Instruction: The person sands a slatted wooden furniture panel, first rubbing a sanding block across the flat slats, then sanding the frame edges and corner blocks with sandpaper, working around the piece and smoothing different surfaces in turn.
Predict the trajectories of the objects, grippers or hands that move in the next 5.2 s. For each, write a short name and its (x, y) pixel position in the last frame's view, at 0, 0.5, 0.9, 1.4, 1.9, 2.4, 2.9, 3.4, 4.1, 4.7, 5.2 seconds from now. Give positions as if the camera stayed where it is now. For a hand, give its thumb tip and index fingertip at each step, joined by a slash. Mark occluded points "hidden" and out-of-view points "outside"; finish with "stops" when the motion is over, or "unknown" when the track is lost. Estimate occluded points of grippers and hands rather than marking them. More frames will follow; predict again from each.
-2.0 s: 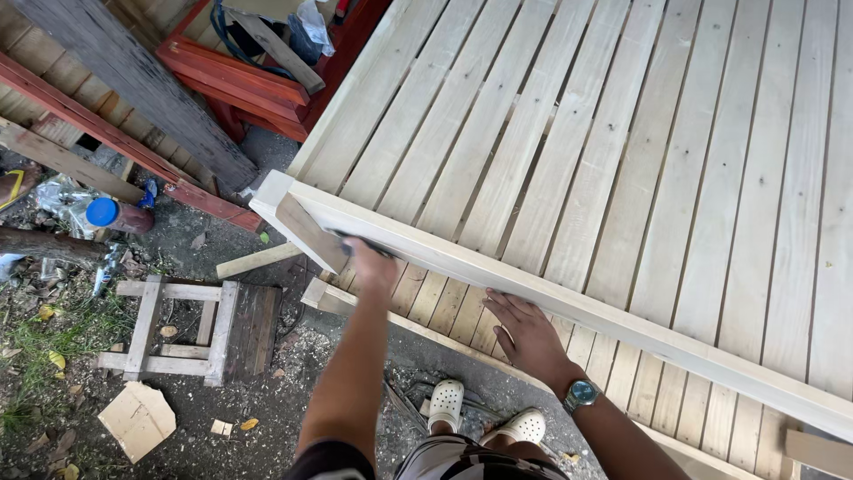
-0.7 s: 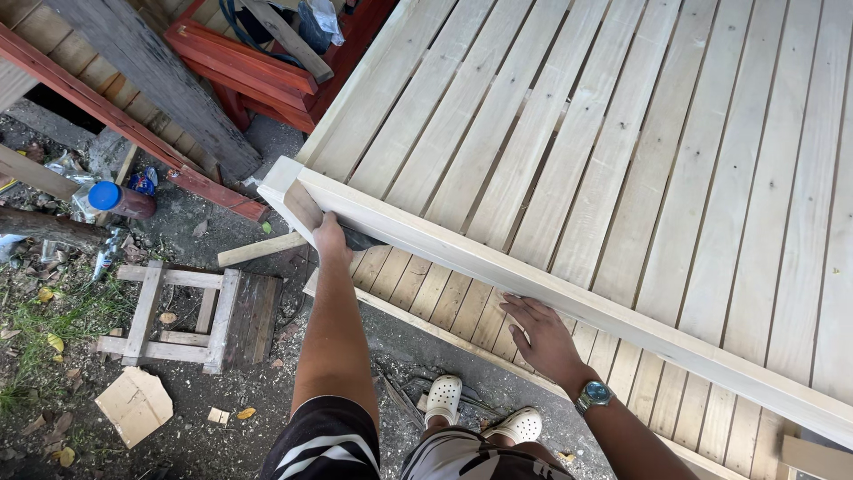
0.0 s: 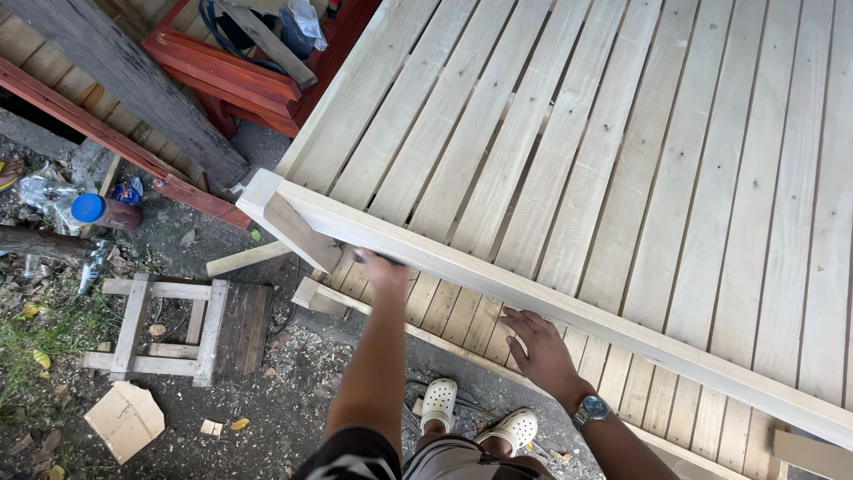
sandpaper sheet, black with yellow backing: (377, 256) (355, 251) (520, 316) (330, 241) (572, 323) (458, 269) (477, 284) (473, 286) (449, 269) (417, 249) (443, 251)
left hand: (352, 244)/(371, 229) (329, 241)/(351, 223) (482, 293)/(507, 277) (298, 215)/(318, 210) (540, 300)/(566, 285) (463, 261)/(474, 243) (467, 274)/(486, 252) (436, 259)/(460, 242) (439, 254)/(448, 242) (424, 241)/(399, 230) (468, 239)/(433, 218)
right hand: (509, 339)/(502, 318) (515, 340)/(510, 317) (543, 334)/(543, 323) (544, 351)/(543, 337) (633, 391)/(628, 379) (677, 408)/(670, 396) (640, 370)/(634, 357) (569, 349)/(566, 335) (523, 323)/(525, 304) (525, 321)/(530, 297) (537, 327)/(541, 302)

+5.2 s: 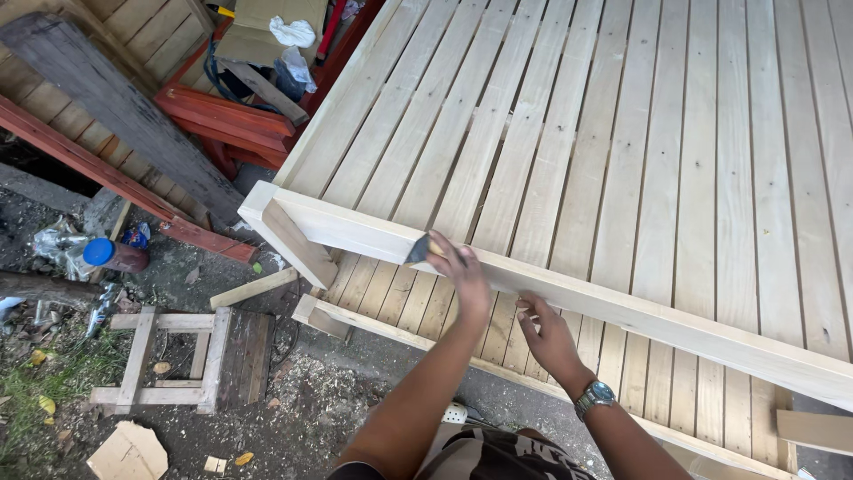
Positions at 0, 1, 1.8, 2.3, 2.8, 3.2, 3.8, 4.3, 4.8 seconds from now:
sandpaper sheet, black with yellow backing: (428, 249) (714, 301) (635, 266) (335, 177) (530, 242) (549, 261) (795, 337) (589, 263) (733, 313)
left hand: (449, 236)/(416, 220) (757, 361)/(759, 326) (673, 314)/(664, 281) (360, 186)/(358, 176) (551, 288)/(556, 251) (533, 307)/(568, 296) (762, 373)/(822, 364) (589, 304)/(618, 291) (754, 352)/(774, 336)
right hand: (521, 314)/(524, 292) (629, 374)/(629, 363) (623, 347)/(623, 337) (600, 330)/(610, 332) (598, 335)/(613, 331) (695, 367)/(708, 353) (776, 428)/(835, 404) (771, 450)/(834, 430) (730, 403)/(786, 378)

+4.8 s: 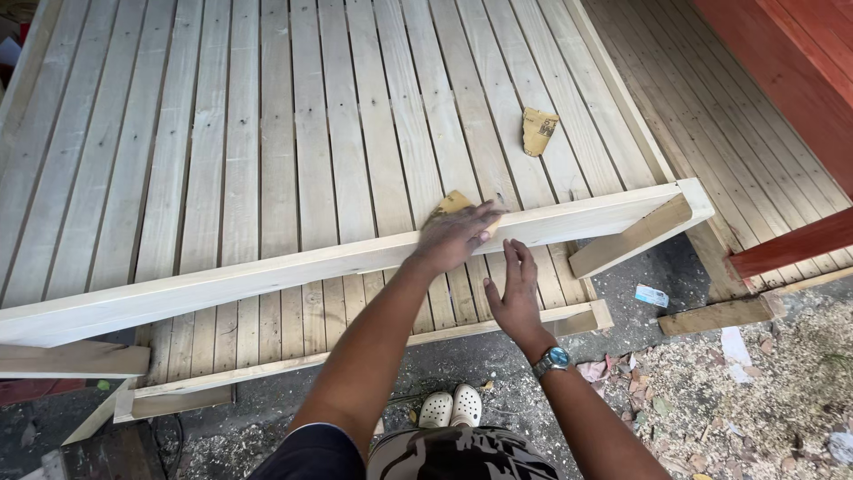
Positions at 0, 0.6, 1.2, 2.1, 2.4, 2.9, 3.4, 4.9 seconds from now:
sandpaper sheet, black with yellow backing: (456, 212) (457, 203) (362, 212) (306, 233) (465, 212) (596, 178) (486, 203) (637, 182)
left hand: (480, 235)/(492, 214) (476, 208)/(480, 195) (408, 243)/(416, 210) (361, 250)/(356, 217) (508, 254)/(513, 216) (641, 213)/(641, 176) (535, 224)/(522, 191) (674, 230)/(654, 207)
right hand: (488, 283)/(509, 243) (516, 319)/(540, 285) (519, 314)/(541, 284) (506, 301)/(524, 273) (528, 267)/(549, 239) (644, 241)/(662, 219) (633, 232)/(655, 196) (643, 266)/(654, 243)

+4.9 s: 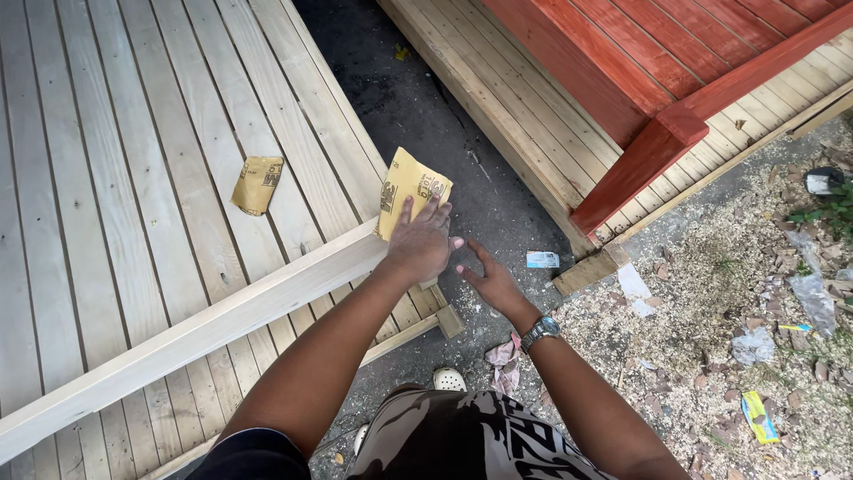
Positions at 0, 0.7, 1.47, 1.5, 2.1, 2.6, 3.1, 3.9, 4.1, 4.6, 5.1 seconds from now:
sandpaper sheet, black with yellow backing: (413, 192) (438, 222) (462, 252) (462, 251) (458, 263) (464, 269) (466, 273) (458, 264) (461, 255) (473, 237) (474, 235)
left hand: (459, 233)/(445, 209) (386, 289)/(403, 300) (398, 240)/(415, 223) (395, 239)/(414, 223) (391, 260)/(420, 239) (413, 267)/(421, 255) (421, 267)/(420, 261) (420, 257)/(430, 248) (425, 277)/(434, 269) (385, 315)/(405, 312) (418, 289)/(437, 290)
right hand: (458, 270)/(471, 238) (473, 260)/(474, 242) (494, 249)/(480, 244) (492, 248)/(478, 243) (483, 245)/(469, 241) (491, 257)/(480, 254) (514, 262)/(502, 258) (472, 253)/(459, 262) (467, 234)/(448, 241) (473, 226)/(439, 219) (472, 224)/(436, 219)

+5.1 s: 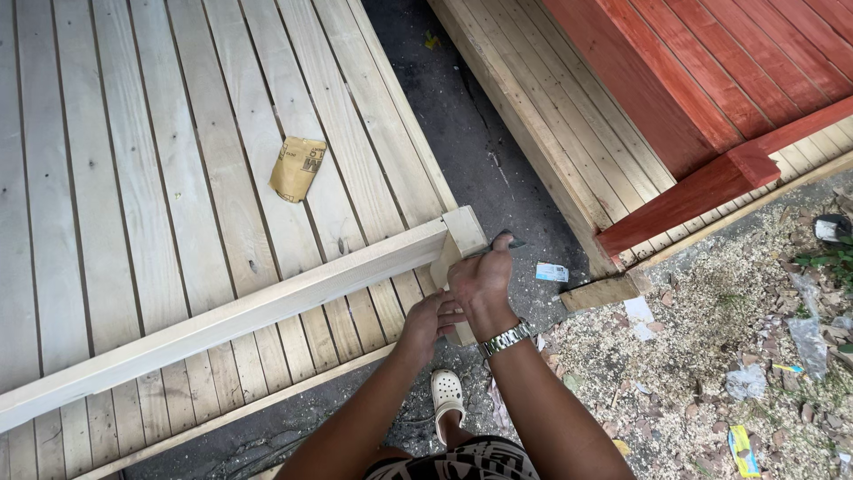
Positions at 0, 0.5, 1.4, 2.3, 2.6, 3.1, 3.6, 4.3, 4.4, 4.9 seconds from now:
sandpaper sheet, black with yellow backing: (508, 247) (490, 243) (482, 250) (474, 258) (479, 244) (473, 235) (468, 219) (467, 251) (467, 250) (463, 241)
left hand: (439, 294)/(458, 297) (437, 270)/(439, 268) (455, 282)/(457, 252) (448, 306)/(448, 285) (453, 307)/(453, 287) (453, 301)/(453, 281) (441, 302)/(442, 286) (450, 306)/(450, 291) (449, 308)/(449, 294) (445, 315)/(446, 299)
right hand: (507, 235)/(469, 224) (497, 239)/(463, 226) (491, 249)/(453, 240) (483, 246)/(450, 241) (497, 244)/(461, 247) (494, 234)/(459, 242) (483, 223)/(452, 232) (468, 244)/(450, 258) (465, 245)/(445, 257) (473, 247)/(446, 254)

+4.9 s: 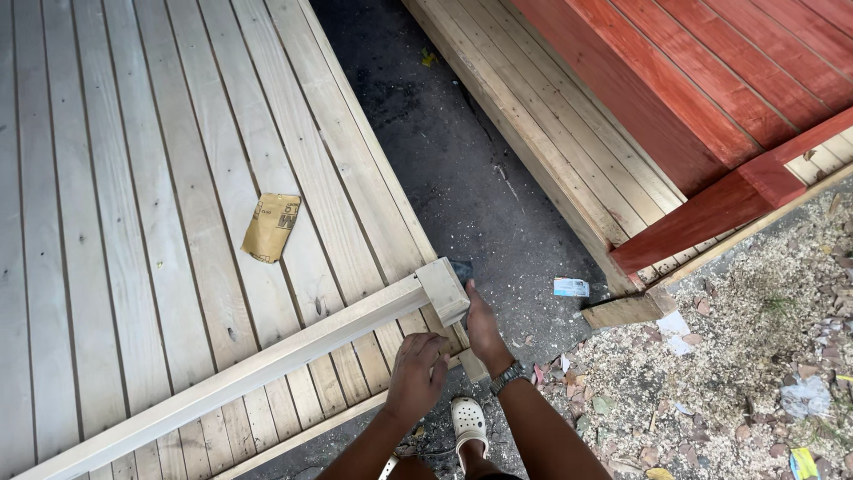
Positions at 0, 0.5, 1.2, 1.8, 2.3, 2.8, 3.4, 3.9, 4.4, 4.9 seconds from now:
sandpaper sheet, black with yellow backing: (461, 273) (460, 286) (456, 283) (461, 290) (458, 288) (463, 296) (528, 306) (449, 417) (439, 307) (439, 310)
left hand: (444, 358)/(444, 341) (426, 365)/(427, 347) (467, 386)/(466, 351) (443, 345)/(455, 320) (433, 361)/(430, 328) (427, 378)/(420, 346) (443, 389)/(428, 351) (433, 415)/(442, 412) (433, 294)/(443, 289) (433, 298)/(448, 289)
right hand: (472, 281)/(445, 288) (465, 287)/(444, 295) (470, 293)/(445, 306) (471, 300)/(449, 303) (473, 299)/(448, 295) (476, 298)/(452, 291) (561, 301)/(528, 300) (452, 382)/(461, 389) (518, 305)/(506, 295) (489, 314)/(482, 303)

